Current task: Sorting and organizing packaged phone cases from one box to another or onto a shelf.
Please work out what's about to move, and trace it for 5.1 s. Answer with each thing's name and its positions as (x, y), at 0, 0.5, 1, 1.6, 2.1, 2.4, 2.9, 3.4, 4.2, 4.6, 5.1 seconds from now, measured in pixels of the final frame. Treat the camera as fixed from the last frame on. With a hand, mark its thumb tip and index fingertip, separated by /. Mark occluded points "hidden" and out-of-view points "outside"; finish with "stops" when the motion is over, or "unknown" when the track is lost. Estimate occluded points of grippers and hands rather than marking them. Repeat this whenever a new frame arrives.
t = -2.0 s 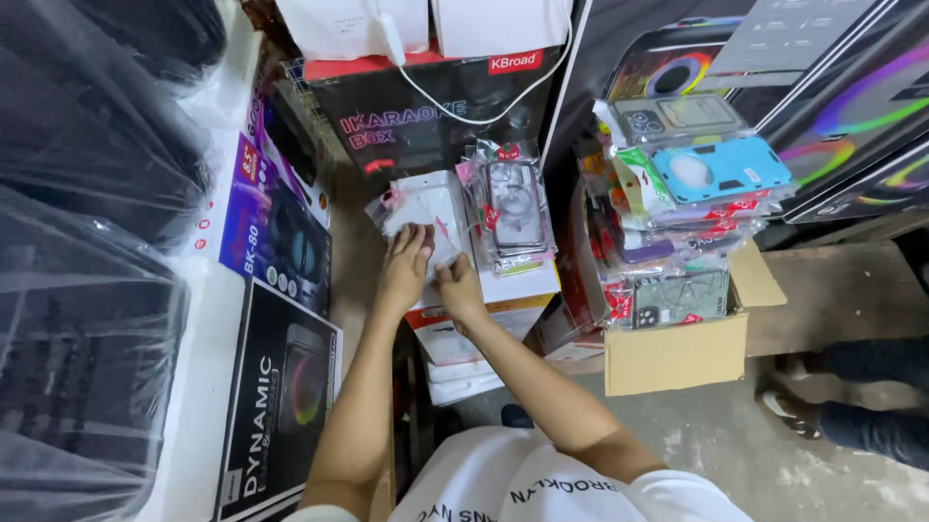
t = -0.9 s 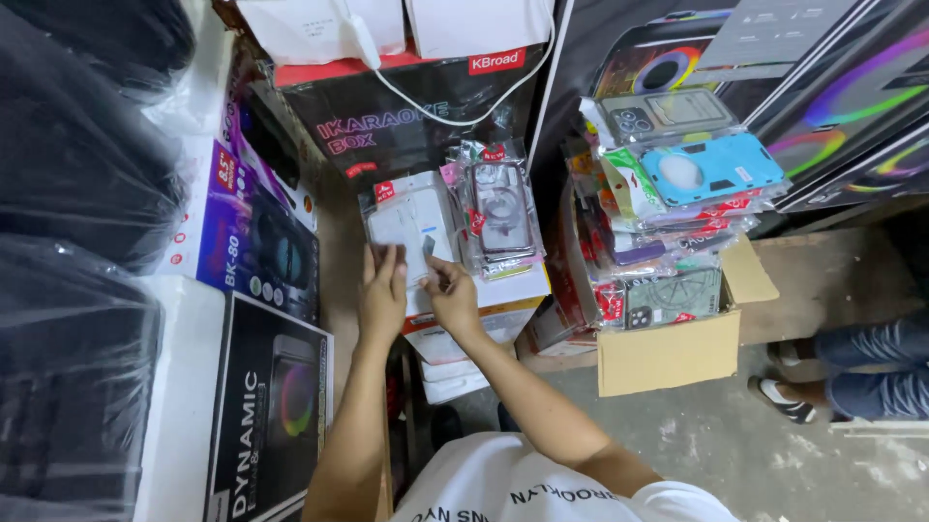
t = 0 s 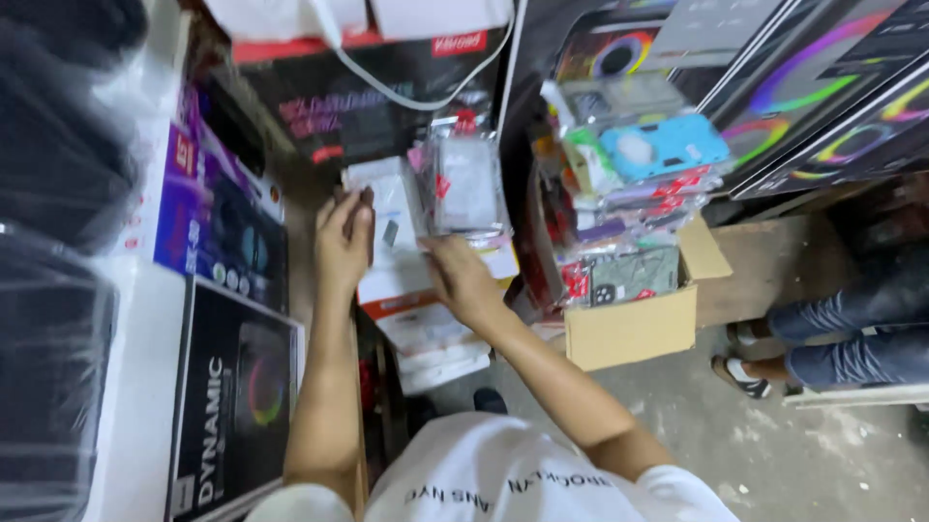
brown cloth: (357, 203) (372, 185) (327, 253) (348, 183) (330, 191) (359, 252) (327, 235) (347, 183) (410, 195) (362, 212) (375, 217)
white case with phone picture insert: (388, 225) (389, 212) (366, 202) (378, 241) (371, 234) (349, 221) (371, 219) (383, 233) (445, 163) (464, 171) (464, 171)
left hand: (369, 214)/(358, 193) (388, 198)/(383, 173) (314, 240)/(311, 219) (363, 193)/(364, 176) (340, 195)/(335, 177) (373, 270)/(369, 242) (357, 236)/(320, 212) (369, 192)/(357, 172) (422, 200)/(420, 173) (376, 219)/(366, 193) (388, 230)/(389, 210)
right hand: (432, 264)/(420, 239) (397, 269)/(383, 242) (367, 231)/(369, 226) (398, 272)/(408, 261) (390, 267)/(404, 258) (389, 266)/(400, 259) (389, 264)/(396, 239) (396, 271)/(408, 244) (462, 212)/(471, 186) (383, 281)/(382, 243) (366, 316)/(388, 250)

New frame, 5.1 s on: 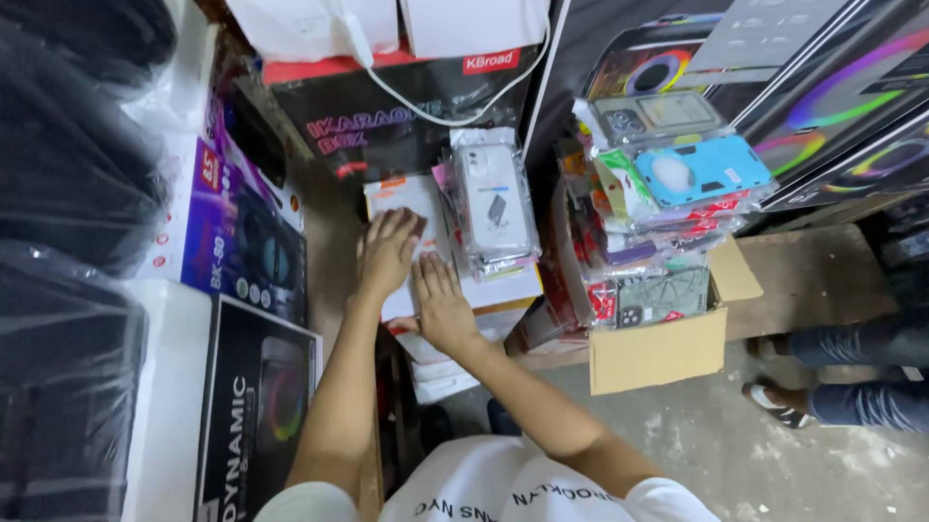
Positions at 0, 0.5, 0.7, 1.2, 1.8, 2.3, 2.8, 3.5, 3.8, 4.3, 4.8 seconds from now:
brown cloth: (401, 226) (363, 268) (409, 242) (416, 225) (378, 215) (482, 289) (556, 234) stops
white case with phone picture insert: (492, 196) (492, 196) (492, 196) (492, 196) (492, 196) (492, 196) (492, 196) (492, 196) (492, 196) (492, 196) (431, 180)
clear case with orange label: (405, 220) (405, 235) (405, 219) (402, 198) (426, 294) (673, 359) (790, 287) (907, 96) (749, 94) (815, 134) (815, 134)
left hand: (414, 240)/(416, 219) (363, 252)/(359, 234) (421, 253)/(418, 223) (430, 243)/(424, 221) (383, 216)/(374, 199) (479, 296)/(478, 274) (700, 339)/(704, 337) (671, 158)/(596, 139) (605, 151)/(533, 139) (386, 212)/(366, 212) (399, 222)/(380, 211)
right hand: (391, 328)/(415, 261) (401, 290)/(407, 266) (428, 281)/(442, 261) (434, 272)/(434, 267) (463, 347)/(466, 331) (700, 404)/(695, 400) (731, 367)/(731, 347) (737, 126)/(724, 96) (665, 100)/(655, 75) (642, 106)/(549, 143) (454, 183)/(434, 203)

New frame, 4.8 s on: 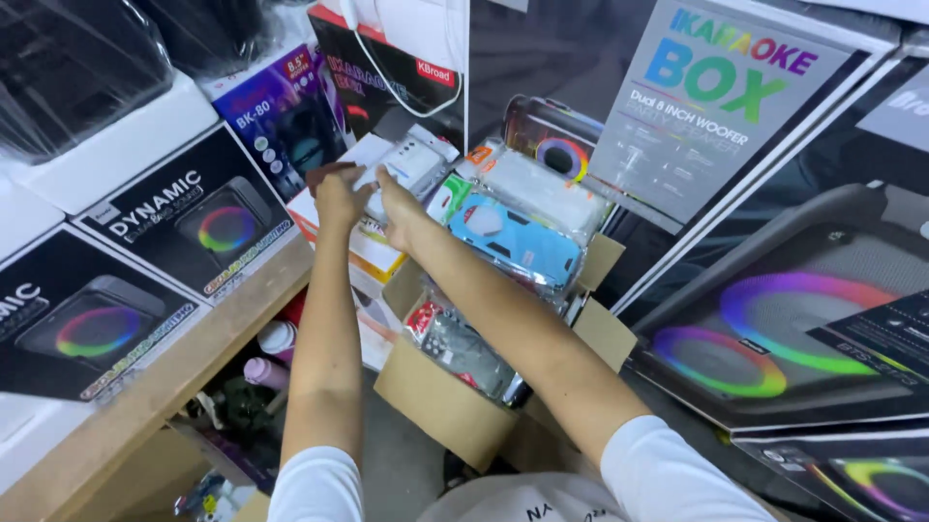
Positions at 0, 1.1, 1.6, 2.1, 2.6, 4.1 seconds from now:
clear white-ring case with red labels: hidden (408, 209) (417, 188) (389, 174) (555, 203) (562, 214)
white case with phone picture insert: (406, 167) (513, 258) (548, 258) stops
left hand: (369, 186)/(363, 170) (428, 271)/(414, 235) (387, 212)/(377, 191) (399, 226)/(361, 193) (549, 268)/(544, 232) (380, 217)/(376, 202)
right hand: (380, 154)/(385, 177) (550, 247)/(563, 206) (393, 214)/(404, 220) (431, 213)/(444, 169) (593, 218)/(598, 193) (397, 230)/(407, 226)

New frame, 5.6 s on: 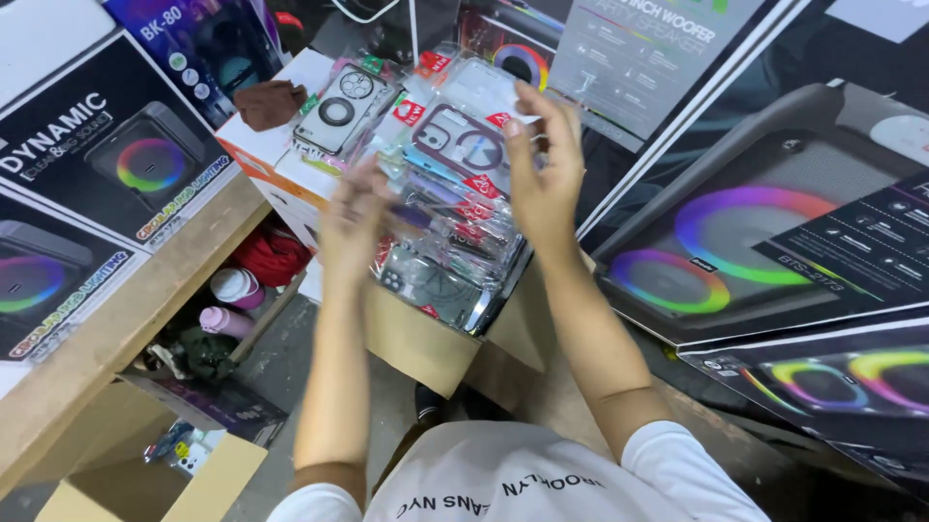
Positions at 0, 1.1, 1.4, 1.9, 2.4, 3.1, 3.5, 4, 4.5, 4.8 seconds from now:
black-ring case with green label: (341, 107) (232, 57) (389, 68) (502, 106) (513, 99) stops
clear case with handwritten Reno label: hidden (339, 106) (339, 106) (339, 106) (339, 106) (318, 98) (362, 126) (470, 152) stops
left hand: (384, 199)/(371, 158) (268, 131)/(201, 90) (435, 168)/(379, 109) (464, 187)/(459, 156) (316, 127)/(306, 114) (312, 135)/(282, 96) (425, 220)/(353, 168) (488, 243)/(477, 187) (355, 171)/(321, 155) (344, 162)/(312, 148)
right hand: (509, 127)/(517, 89) (289, 134)/(304, 87) (466, 126)/(453, 84) (518, 161)/(514, 137) (348, 170)/(355, 134) (331, 135)/(362, 139) (445, 149)/(438, 103) (525, 167)/(521, 139) (560, 177)/(573, 165) (581, 177)/(605, 154)

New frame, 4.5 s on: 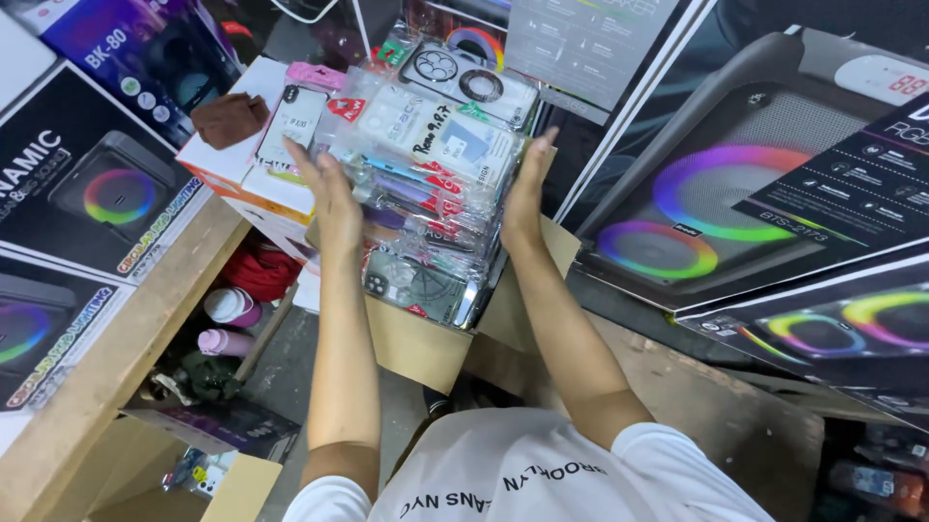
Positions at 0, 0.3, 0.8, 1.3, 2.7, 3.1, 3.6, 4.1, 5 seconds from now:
white case in pink-topped packet: (295, 125) (295, 125) (311, 101) (253, 96) (466, 64) stops
white case with red labels: hidden hidden hidden (324, 99) (320, 115) (296, 112) (319, 108) (433, 139) (425, 112)
maroon phone case: hidden hidden hidden hidden hidden hidden hidden (304, 121) (301, 89)
left hand: (323, 155)/(288, 141) (309, 147)/(277, 134) (296, 143)/(270, 132) (248, 155)/(230, 136) (299, 161)/(282, 149) (279, 152)/(254, 140) (404, 213)/(297, 166) (417, 225)/(406, 174) (281, 118)/(261, 97)
right hand: (542, 144)/(556, 130) (563, 143)/(588, 117) (306, 138)/(339, 134) (288, 143)/(312, 135) (292, 136)/(339, 144) (272, 137)/(324, 143) (409, 130)/(390, 87) (506, 124)/(525, 66) (305, 114)/(339, 125)

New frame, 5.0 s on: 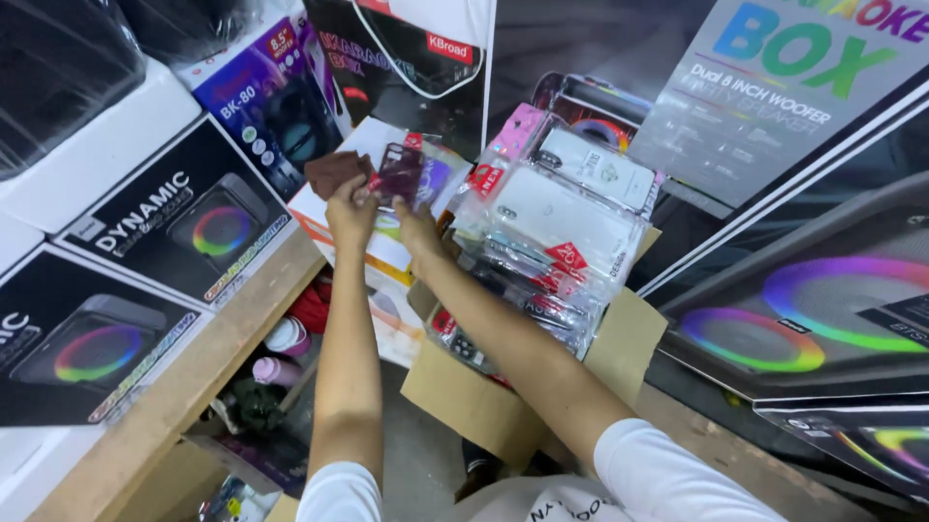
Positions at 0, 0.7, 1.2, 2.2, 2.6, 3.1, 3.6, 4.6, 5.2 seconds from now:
maroon phone case: (398, 174) (427, 160) (562, 161) (562, 161) (562, 161) (562, 161) (562, 161) hidden hidden
violet case with white labels: (433, 178) (433, 178) (433, 178) (364, 166) (462, 201) (542, 215) stops
yellow-green printed case: hidden hidden hidden (406, 215) (406, 215) (406, 215) (388, 195) (592, 159) (624, 227)
left hand: (376, 197)/(363, 179) (467, 261)/(408, 203) (437, 244)/(410, 195) (360, 209)/(330, 175) (490, 269)/(434, 216) (349, 226)/(330, 208) (367, 225)/(350, 215) (459, 324)/(403, 282) outside
right hand: (399, 196)/(423, 205) (486, 215)/(493, 165) (628, 170)/(644, 131) (352, 214)/(378, 175) (518, 227)/(505, 198) (444, 283)/(442, 236) (367, 219)/(403, 227) (645, 157)/(650, 155) (615, 414)/(618, 392)

